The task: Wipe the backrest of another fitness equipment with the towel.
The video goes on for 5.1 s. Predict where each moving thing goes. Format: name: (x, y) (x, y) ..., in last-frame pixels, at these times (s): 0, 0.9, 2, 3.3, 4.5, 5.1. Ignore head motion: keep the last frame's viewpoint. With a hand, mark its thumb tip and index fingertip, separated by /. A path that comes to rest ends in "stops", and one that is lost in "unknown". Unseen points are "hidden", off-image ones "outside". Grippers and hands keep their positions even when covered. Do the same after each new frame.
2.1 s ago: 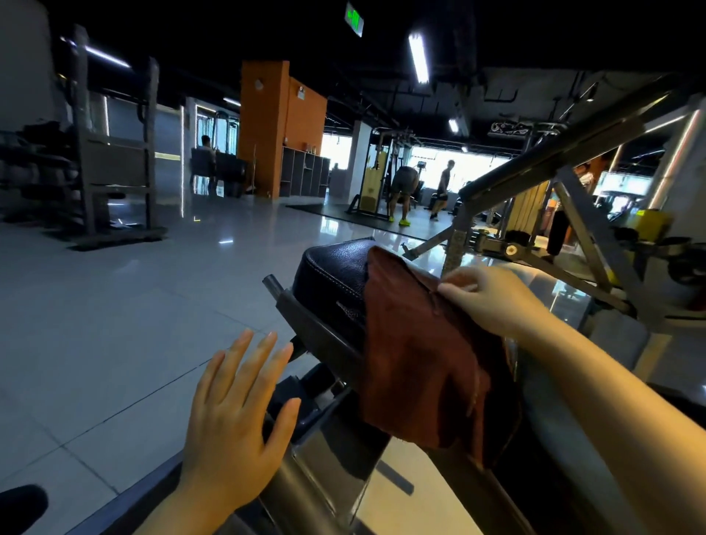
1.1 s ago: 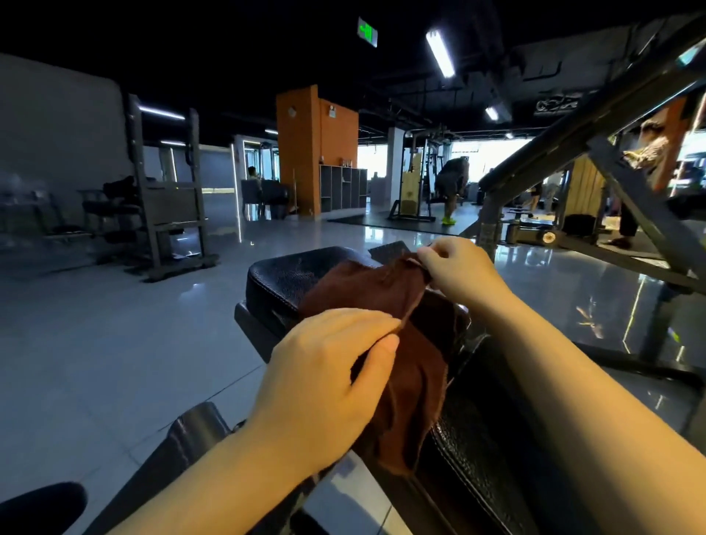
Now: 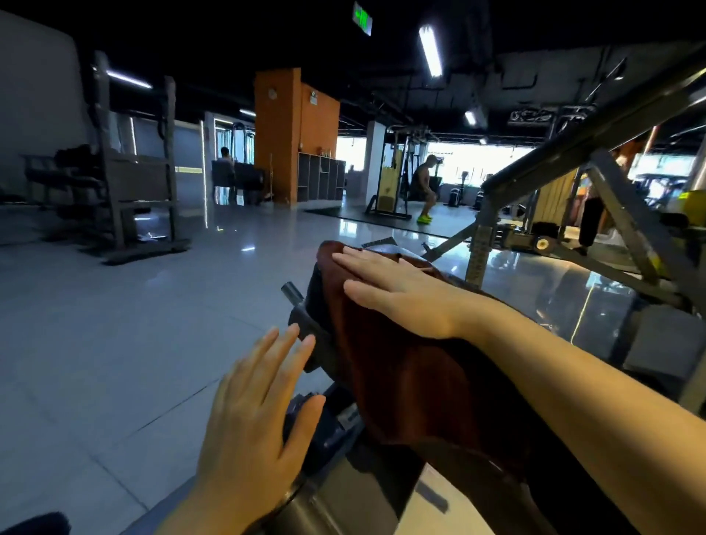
reddish-brown towel: (417, 359) (423, 350) (410, 402) (361, 356) (449, 437) (409, 403)
left hand: (319, 389)/(308, 330) (328, 397)/(315, 332) (304, 393)/(295, 339) (306, 394)/(296, 330) (321, 406)/(312, 338) (301, 396)/(285, 331)
right hand: (345, 283)/(332, 251) (377, 273)/(377, 251) (386, 365)/(400, 287) (320, 299)/(352, 257) (397, 359)/(435, 300) (394, 366)/(406, 304)

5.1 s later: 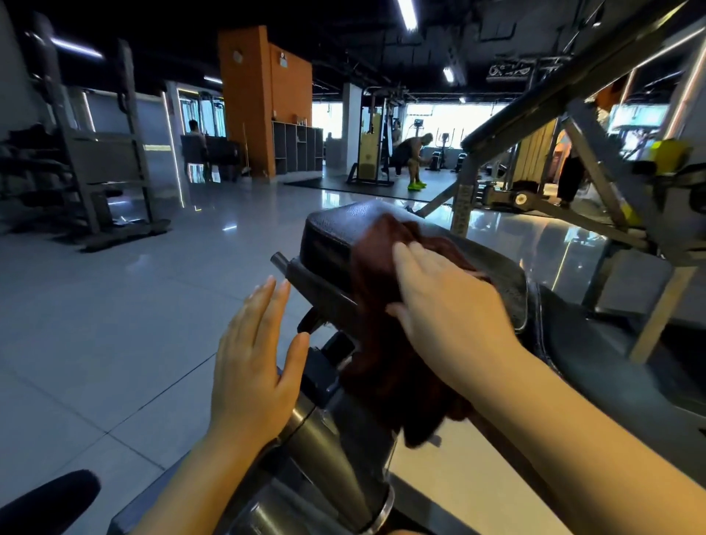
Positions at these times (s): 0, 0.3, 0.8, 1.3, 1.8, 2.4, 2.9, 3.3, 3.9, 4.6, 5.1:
reddish-brown towel: (399, 331) (415, 334) (381, 321) (351, 297) (448, 348) (388, 317) (435, 346) (349, 293) (425, 348) (368, 280) (372, 274)
left hand: (303, 334)/(283, 280) (311, 330)/(298, 278) (316, 339)/(304, 281) (302, 332)/(286, 284) (299, 335)/(282, 289) (295, 334)/(277, 291) (303, 338)/(286, 298) (294, 334)/(277, 296) (305, 345)/(297, 306) (319, 285)/(319, 247) (335, 237)/(333, 236)
right hand: (384, 300)/(391, 246) (365, 280)/(385, 229) (364, 280)/(365, 216) (305, 239)/(328, 206) (413, 279)/(436, 239) (335, 258)/(347, 211) (392, 293)/(427, 237) (301, 249)/(362, 214) (378, 290)/(420, 242) (409, 295)/(424, 266) (419, 279)/(422, 293)

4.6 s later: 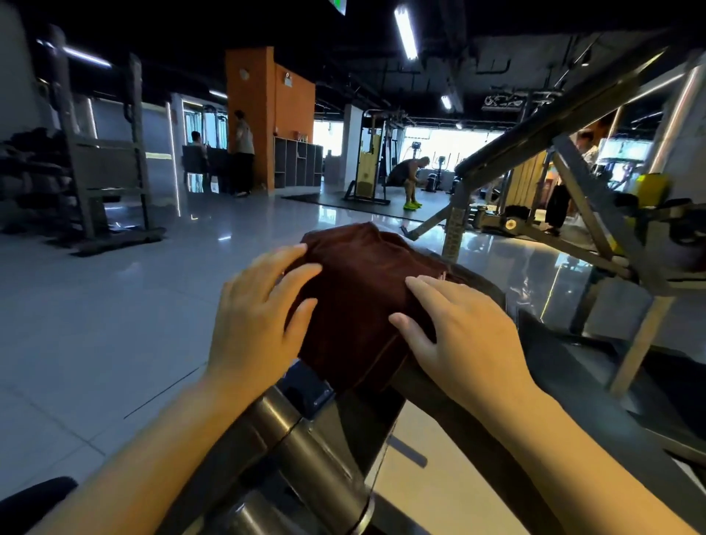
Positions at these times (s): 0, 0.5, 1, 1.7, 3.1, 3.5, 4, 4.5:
reddish-brown towel: (359, 298) (363, 293) (366, 346) (319, 265) (325, 256) (381, 233) (385, 286) (451, 279)
left hand: (313, 301)/(315, 266) (330, 257)/(328, 256) (291, 307)/(320, 256) (414, 324)/(393, 290) (319, 273)/(301, 225) (354, 301)/(332, 246) (347, 290)/(328, 237) (366, 305)/(342, 244)
right hand: (395, 314)/(411, 287) (405, 299)/(409, 312) (452, 249)/(430, 242) (348, 200)/(317, 206) (307, 247)/(296, 222) (382, 235)/(384, 221) (394, 295)/(362, 263) (458, 285)/(447, 263)

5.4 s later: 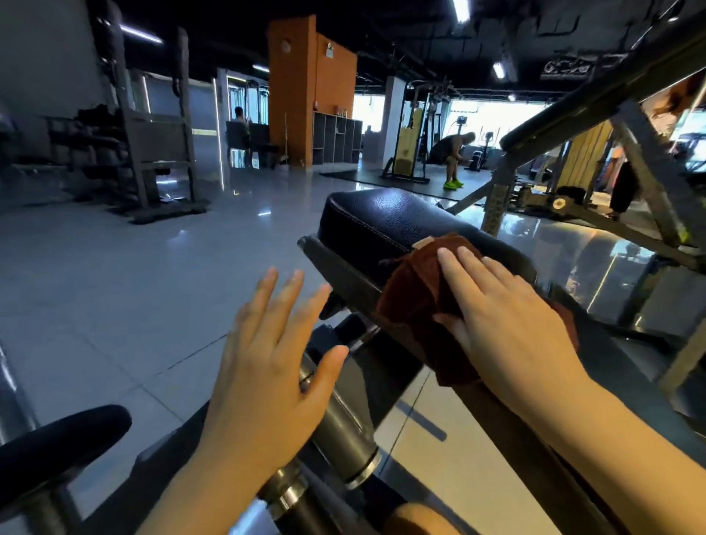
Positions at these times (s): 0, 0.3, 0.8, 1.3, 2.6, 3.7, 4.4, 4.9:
reddish-brown towel: (441, 300) (386, 266) (370, 260) (376, 251) (387, 208) (582, 338) (653, 493) (644, 473)
left hand: (341, 347)/(326, 283) (343, 344)/(325, 278) (327, 362)/(322, 310) (356, 371)/(332, 295) (425, 330)/(390, 254) outside/(420, 481) outside outside
right hand: (435, 318)/(439, 254) (373, 271)/(364, 213) (369, 283)/(378, 210) (358, 261)/(374, 203) (393, 193)/(397, 183) (600, 344)/(582, 320) outside/(663, 447) (656, 478)/(625, 392)

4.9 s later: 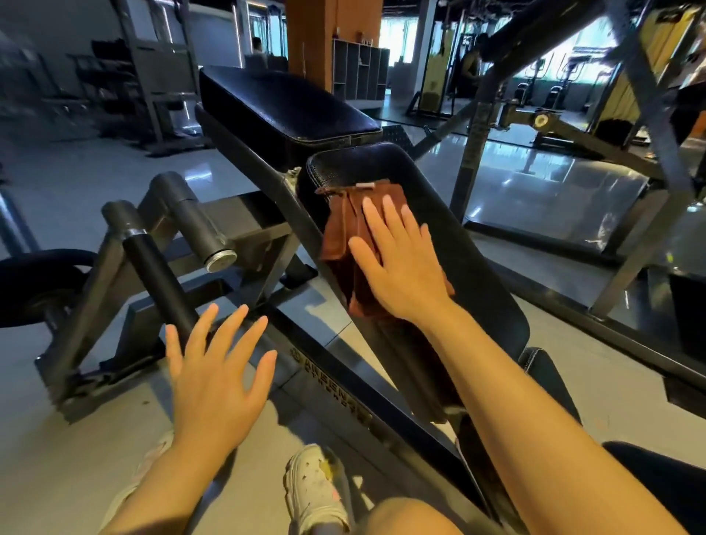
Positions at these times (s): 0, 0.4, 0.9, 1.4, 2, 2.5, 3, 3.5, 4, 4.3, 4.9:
reddish-brown towel: (364, 243) (449, 263) (386, 319) (469, 303) (427, 317) (518, 405) (541, 453) (496, 447) (499, 450) (491, 447) (501, 450)
left hand: (269, 349)/(258, 323) (264, 345)/(254, 322) (279, 358)/(264, 327) (273, 361)/(266, 334) (301, 372)/(283, 328) (469, 480)/(491, 417) (465, 465)/(479, 422) (443, 467)/(462, 425) (390, 497)/(409, 440) (413, 478)/(426, 423) (431, 464)/(423, 378)
right hand: (355, 236)/(369, 196) (456, 249)/(469, 236) (386, 335)/(393, 282) (470, 274)/(483, 275) (424, 319)/(441, 271) (512, 387)/(544, 371) (548, 440)/(578, 433) (471, 479)/(531, 427) (474, 474)/(525, 417) (463, 470)/(521, 420) (471, 471)/(529, 429)

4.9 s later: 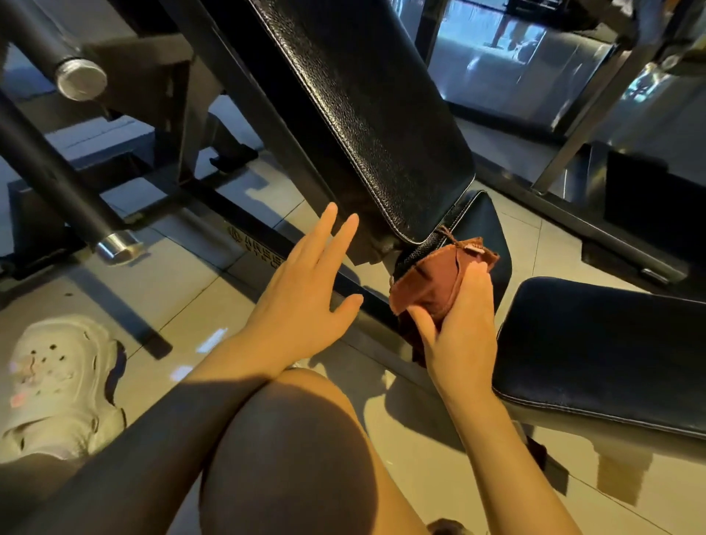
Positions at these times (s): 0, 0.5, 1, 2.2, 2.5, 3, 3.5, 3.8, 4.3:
reddish-brown towel: (437, 281) (437, 286) (428, 285) (456, 353) (400, 288) (473, 375) (479, 304) (446, 306) (478, 377)
left hand: (366, 294)/(357, 208) (391, 303)/(365, 210) (384, 285)/(360, 204) (366, 304)/(361, 230) (372, 304)/(364, 232) (359, 316)/(358, 250) (402, 364)/(407, 273) (341, 344)/(347, 266) (376, 398)/(390, 340)
right hand: (407, 299)/(466, 262) (418, 316)/(444, 259) (419, 313)/(400, 273) (479, 391)/(446, 360) (425, 317)/(399, 276) (482, 412)/(455, 377) (484, 313)/(482, 268) (444, 328)/(461, 283) (502, 362)/(488, 335)

